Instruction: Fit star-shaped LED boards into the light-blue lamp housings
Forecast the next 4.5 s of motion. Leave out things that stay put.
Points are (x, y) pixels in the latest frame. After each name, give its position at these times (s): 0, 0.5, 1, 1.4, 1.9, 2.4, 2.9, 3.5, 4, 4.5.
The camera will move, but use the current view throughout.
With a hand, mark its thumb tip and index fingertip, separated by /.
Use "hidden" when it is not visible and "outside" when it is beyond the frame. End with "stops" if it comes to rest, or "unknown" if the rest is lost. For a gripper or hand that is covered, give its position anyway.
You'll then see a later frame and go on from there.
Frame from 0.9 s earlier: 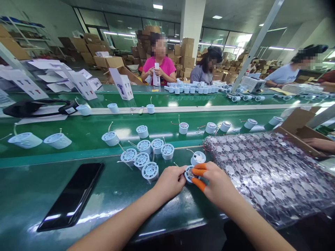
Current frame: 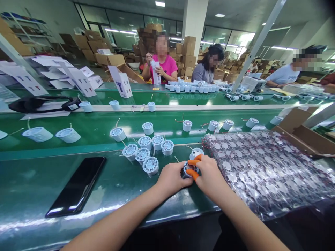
light-blue lamp housing: (188, 171) (187, 171) (190, 165) (196, 165) (195, 171) (193, 177) (180, 125) stops
light-blue lamp housing: (148, 128) (148, 128) (148, 128) (148, 128) (148, 128) (148, 128) (148, 128) (194, 162) (189, 172) (185, 173)
star-shaped LED board: (190, 168) (188, 169) (189, 170) (191, 169) (193, 169) (195, 168) (188, 145) (182, 123) stops
star-shaped LED board: hidden hidden hidden hidden hidden hidden hidden (225, 153) (230, 153) (199, 165)
left hand: (189, 181)/(189, 175) (190, 181)/(188, 174) (190, 177)/(187, 155) (189, 175)/(189, 156) unknown
right hand: (190, 171)/(188, 165) (193, 170)/(189, 167) (191, 172)/(200, 152) (191, 178)/(195, 152) (288, 162)/(284, 159) (318, 150)/(331, 165) (226, 148)/(224, 145) (220, 154)/(222, 153) (226, 156)/(224, 149) (200, 172)/(199, 163)

